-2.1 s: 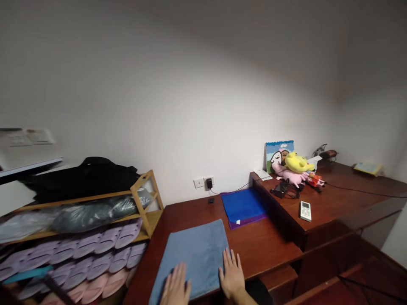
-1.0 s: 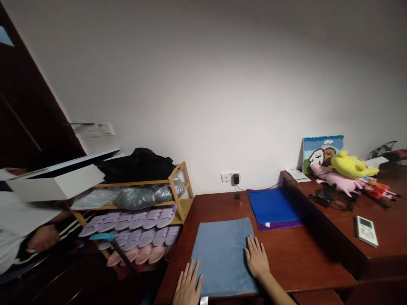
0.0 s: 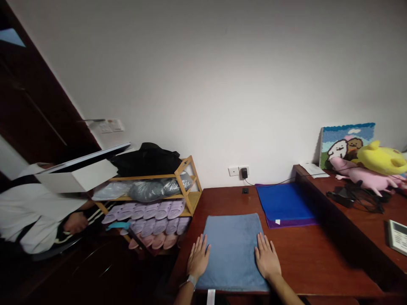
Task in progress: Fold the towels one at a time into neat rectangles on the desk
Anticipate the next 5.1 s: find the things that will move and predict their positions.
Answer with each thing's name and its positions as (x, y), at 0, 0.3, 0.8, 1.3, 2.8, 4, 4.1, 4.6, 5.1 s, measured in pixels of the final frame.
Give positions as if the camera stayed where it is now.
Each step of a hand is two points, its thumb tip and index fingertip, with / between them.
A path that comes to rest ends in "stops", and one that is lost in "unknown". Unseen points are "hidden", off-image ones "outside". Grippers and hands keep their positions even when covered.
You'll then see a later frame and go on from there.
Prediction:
left hand: (210, 245)/(207, 234) (210, 247)/(206, 235) (209, 248)/(205, 236) (246, 230)/(242, 219) (239, 222)/(238, 213) (205, 269)/(202, 253) (204, 269)/(201, 254) (204, 288)/(205, 267) (205, 288)/(209, 273)
right hand: (256, 247)/(259, 235) (255, 240)/(258, 229) (253, 228)/(257, 219) (253, 228)/(257, 219) (250, 221)/(254, 212) (252, 251)/(256, 238) (251, 254)/(255, 240) (260, 287)/(261, 265) (261, 291)/(262, 267)

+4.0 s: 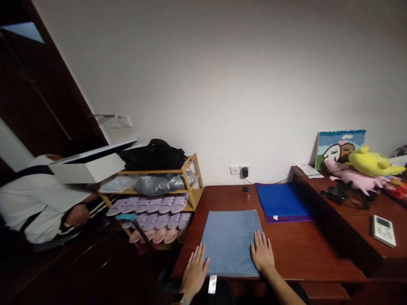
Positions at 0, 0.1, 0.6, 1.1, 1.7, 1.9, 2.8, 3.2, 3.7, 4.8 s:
left hand: (207, 261)/(204, 246) (206, 262)/(203, 247) (206, 278)/(207, 259) (208, 275)/(212, 263) (212, 277)/(211, 258) (205, 281)/(203, 261) (205, 281)/(210, 266) (205, 281)/(204, 261) (204, 280)/(201, 261) (214, 257)/(210, 243)
right hand: (251, 245)/(255, 233) (250, 247)/(254, 235) (259, 276)/(259, 257) (259, 279)/(260, 259) (261, 280)/(260, 259) (261, 281)/(260, 260) (261, 280)/(260, 258) (261, 280)/(260, 259) (258, 275)/(259, 256) (254, 258)/(256, 245)

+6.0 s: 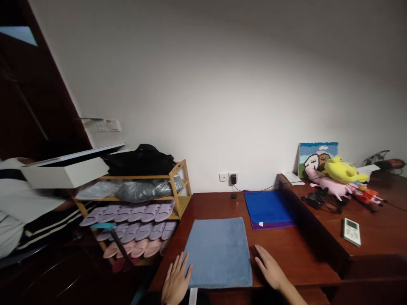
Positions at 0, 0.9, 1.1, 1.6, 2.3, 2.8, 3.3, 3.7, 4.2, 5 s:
left hand: (191, 267)/(187, 253) (189, 269)/(188, 255) (188, 270)/(186, 256) (236, 248)/(235, 237) (200, 252)/(198, 241) (235, 235)/(235, 226) (201, 238)/(198, 229) (200, 237)/(197, 229) (225, 225)/(224, 218) (207, 221)/(207, 214)
right hand: (256, 256)/(255, 244) (238, 257)/(241, 244) (236, 256)/(240, 244) (237, 256)/(240, 243) (236, 236)/(239, 227) (236, 236)/(239, 227) (236, 234)/(240, 225) (233, 225)/(237, 217) stops

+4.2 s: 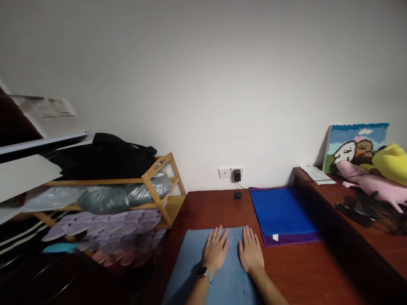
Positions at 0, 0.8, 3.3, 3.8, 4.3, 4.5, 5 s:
light gray-blue towel: (215, 268) (215, 268) (215, 268) (215, 268) outside outside (305, 287)
royal blue towel: (282, 211) (282, 211) (285, 214) (294, 241) (298, 250) stops
purple towel: (293, 239) (293, 239) (299, 238) (307, 275) (304, 276) stops
left hand: (227, 240)/(227, 228) (204, 235)/(203, 224) unknown
right hand: (240, 241)/(244, 228) (239, 241)/(244, 228) (269, 236)/(270, 225) (270, 275)/(272, 256) outside outside (345, 211)/(336, 212)

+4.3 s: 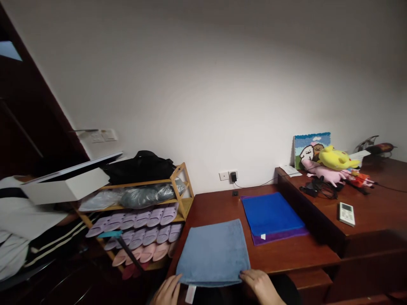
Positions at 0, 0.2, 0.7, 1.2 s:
light gray-blue towel: (214, 252) (219, 253) (270, 226) (268, 197)
left hand: (177, 284)/(182, 276) (181, 268)/(184, 260) (236, 189)/(236, 192) (253, 210)/(255, 210)
right hand: (247, 281)/(236, 276) (261, 257)/(251, 250) (287, 181)/(285, 184) (297, 198)/(293, 196)

